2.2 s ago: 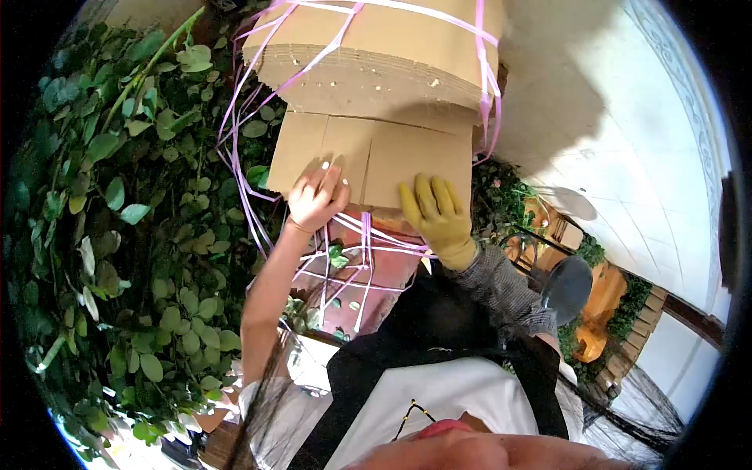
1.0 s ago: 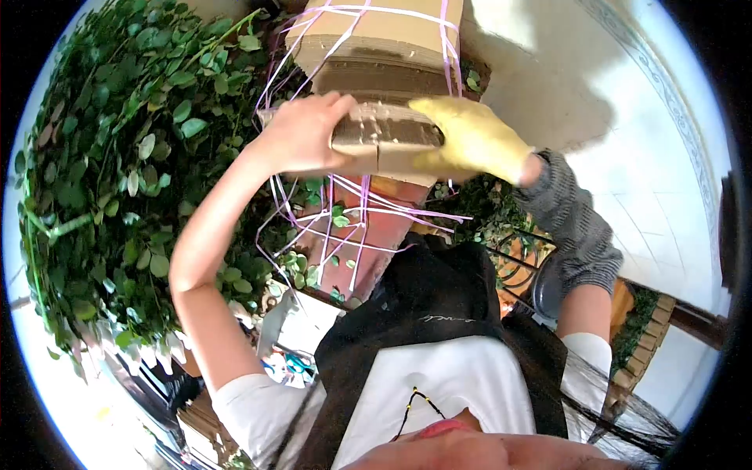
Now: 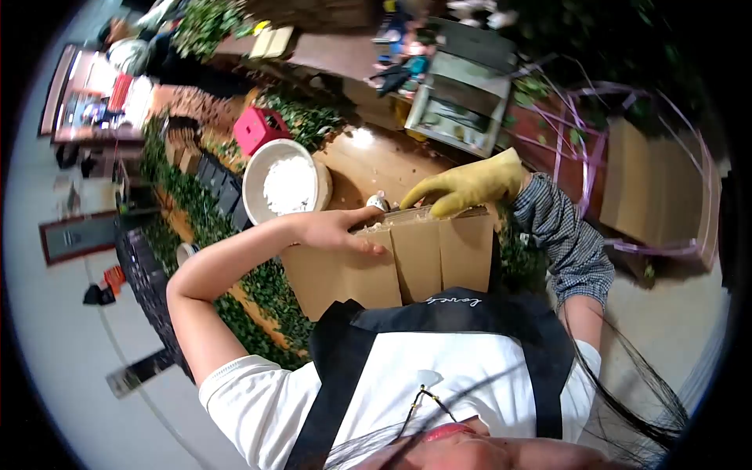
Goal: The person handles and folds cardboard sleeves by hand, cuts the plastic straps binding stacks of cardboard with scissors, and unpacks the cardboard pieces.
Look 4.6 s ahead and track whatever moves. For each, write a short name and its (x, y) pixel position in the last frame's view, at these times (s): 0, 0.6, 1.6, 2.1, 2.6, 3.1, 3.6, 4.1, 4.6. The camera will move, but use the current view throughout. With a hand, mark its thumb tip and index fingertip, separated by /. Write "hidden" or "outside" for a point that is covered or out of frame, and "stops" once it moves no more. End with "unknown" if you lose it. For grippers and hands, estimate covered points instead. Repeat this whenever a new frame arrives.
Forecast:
thick stack of brown cardboard sheets: (394, 258) (233, 185) (225, 68) (213, 85) stops
small stack of cardboard pieces: hidden hidden hidden (251, 63) (252, 40) (251, 40) (235, 38) (264, 33) (237, 33)
left hand: (380, 237)/(379, 201) (220, 190)/(237, 181) (216, 83)/(223, 79) (204, 87)/(214, 84) stops
right hand: (425, 206)/(407, 193) (242, 152)/(256, 128) (230, 57)/(240, 39) (255, 51)/(264, 64) (244, 38)/(261, 34) (255, 40)/(272, 20) (236, 38)/(245, 22) (247, 48)/(251, 49) (255, 34)/(261, 32)

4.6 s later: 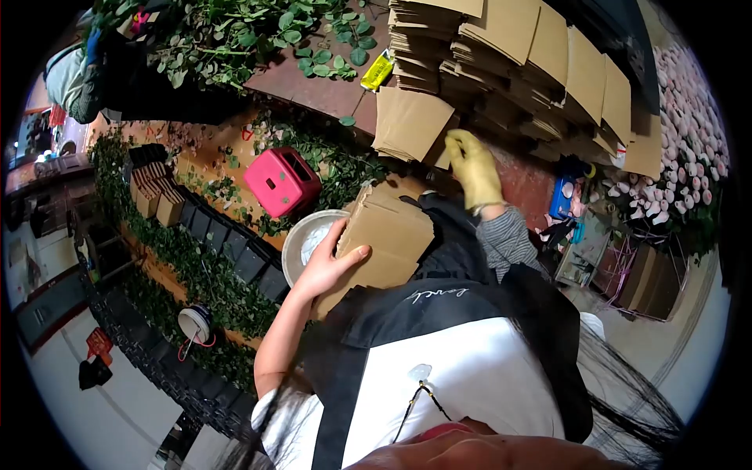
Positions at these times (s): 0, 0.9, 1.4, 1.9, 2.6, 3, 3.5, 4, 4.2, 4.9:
thick stack of brown cardboard sheets: (383, 239) (398, 250) (402, 258) (401, 261) (366, 303) (370, 289) (374, 276) (380, 280) (384, 272) (383, 290)
small stack of cardboard pieces: hidden hidden hidden hidden (307, 221) (463, 171) (441, 139) stops
left hand: (368, 248)/(355, 217) (386, 259)/(369, 226) (405, 270)/(377, 231) (395, 264)/(360, 233) (343, 293)/(322, 281) (351, 275)/(329, 260) (360, 257)/(339, 239) (381, 261)/(350, 234) (396, 273)/(361, 243) (379, 341)/(335, 309)
right hand: (443, 140)/(442, 132) (428, 187)/(421, 156) (420, 268)/(410, 208) (417, 247)/(379, 223) (325, 244)/(300, 187) (479, 164)/(468, 163) (448, 129)/(452, 129) (420, 201)/(395, 159) (380, 248)/(360, 238) (386, 229)/(370, 246)

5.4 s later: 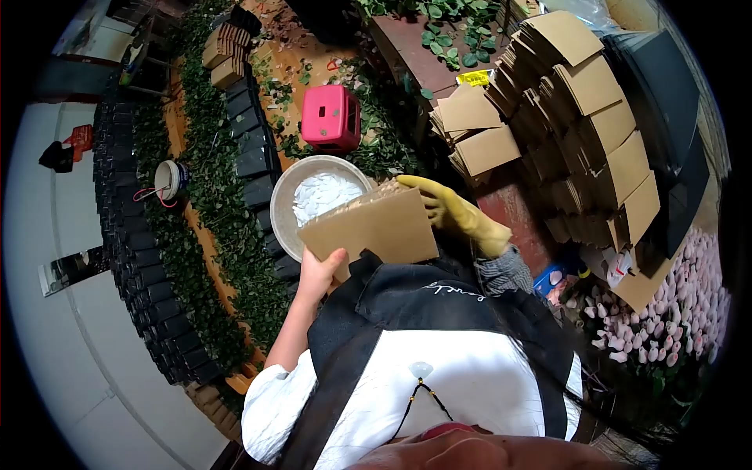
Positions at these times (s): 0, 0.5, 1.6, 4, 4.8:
thick stack of brown cardboard sheets: (374, 227) (492, 223) (501, 242) (472, 130) (472, 129)
left hand: (348, 249)/(328, 218) (462, 235)/(465, 186) (477, 256)/(467, 203) (464, 82)/(469, 104) (482, 79)/(482, 104)
right hand: (443, 195)/(402, 180) (497, 253)/(522, 208) (519, 261)/(512, 220) (480, 183)/(489, 171) (484, 171)/(492, 159)

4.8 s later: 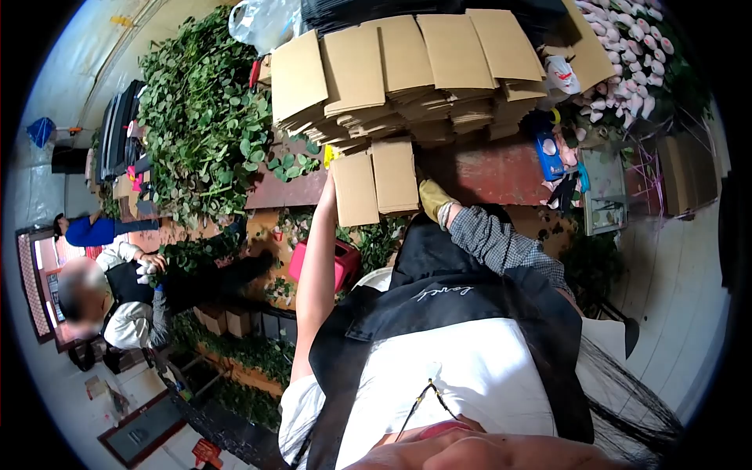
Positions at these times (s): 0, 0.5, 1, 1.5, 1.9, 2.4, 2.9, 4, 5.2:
left hand: (330, 158)/(355, 160) (335, 155)/(358, 156) (332, 146)/(351, 149) (316, 165)/(331, 163) (376, 230)/(372, 221) (335, 204)/(340, 200) (337, 183)/(348, 178) (606, 279)/(617, 262) (677, 175)/(681, 166)
right hand: (421, 177)/(413, 163) (424, 185)/(421, 173) (416, 187)/(414, 174) (421, 173)/(426, 168) (397, 250)/(391, 242) (435, 183)/(438, 174) (424, 199)/(420, 194) (611, 286)/(619, 273) (675, 198)/(685, 184)

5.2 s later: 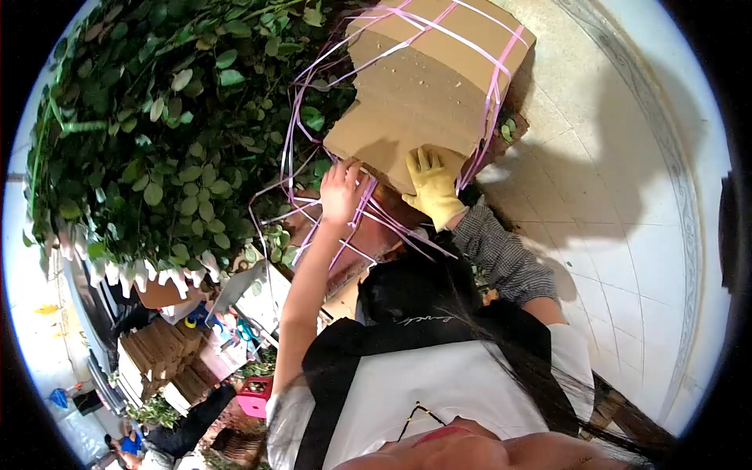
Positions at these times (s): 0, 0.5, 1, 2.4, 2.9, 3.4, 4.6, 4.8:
stack of creased cardboard sheets: (364, 141) (365, 132) (378, 92) (372, 122) (381, 103) (299, 147) (239, 422) (217, 398)
stack of creased cardboard sheets: (421, 162) (428, 156) (434, 123) (434, 155) (438, 151) (481, 183) (242, 396) (222, 388)
left hand: (365, 180)/(359, 160) (366, 147)/(373, 135) (400, 122)/(391, 94) (372, 139)/(383, 129) (367, 119)/(364, 96) (255, 159)/(260, 157) (240, 418)/(244, 410) (215, 391)/(222, 388)
right hand: (410, 193)/(413, 152) (416, 171)/(415, 145) (433, 136)/(441, 105) (432, 160)/(431, 142) (459, 165)/(465, 136) (505, 188)/(509, 162) (232, 405)/(230, 382) (210, 394)/(211, 375)

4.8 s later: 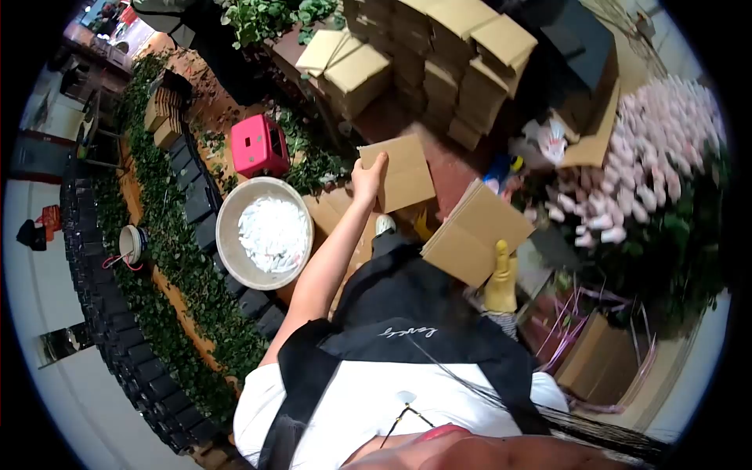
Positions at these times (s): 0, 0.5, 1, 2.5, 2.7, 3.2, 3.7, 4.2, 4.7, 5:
stack of creased cardboard sheets: (397, 173) (385, 103) (385, 103) (385, 103) (385, 103) (393, 134) (398, 114) (357, 90) (320, 45) (293, 21)
stack of creased cardboard sheets: (477, 233) (417, 112) (274, 67) (343, 49) (343, 34) stops
left hand: (384, 154)/(374, 157) (346, 139)/(349, 134) (253, 93)/(278, 97) (343, 28)/(343, 35) (311, 18)/(317, 28) (384, 147)/(382, 154) (380, 122)/(378, 113) (325, 113)/(329, 99) (299, 62)/(305, 69) (295, 40)/(295, 42)
right hand: (503, 237)/(500, 221) (446, 131)/(437, 130) (296, 89)/(314, 90) (359, 57)/(384, 80) (386, 68)/(403, 76) (407, 156)/(433, 153) (417, 93)/(447, 78) (367, 96)/(392, 86) (351, 48)/(350, 56) (375, 57)/(400, 75)

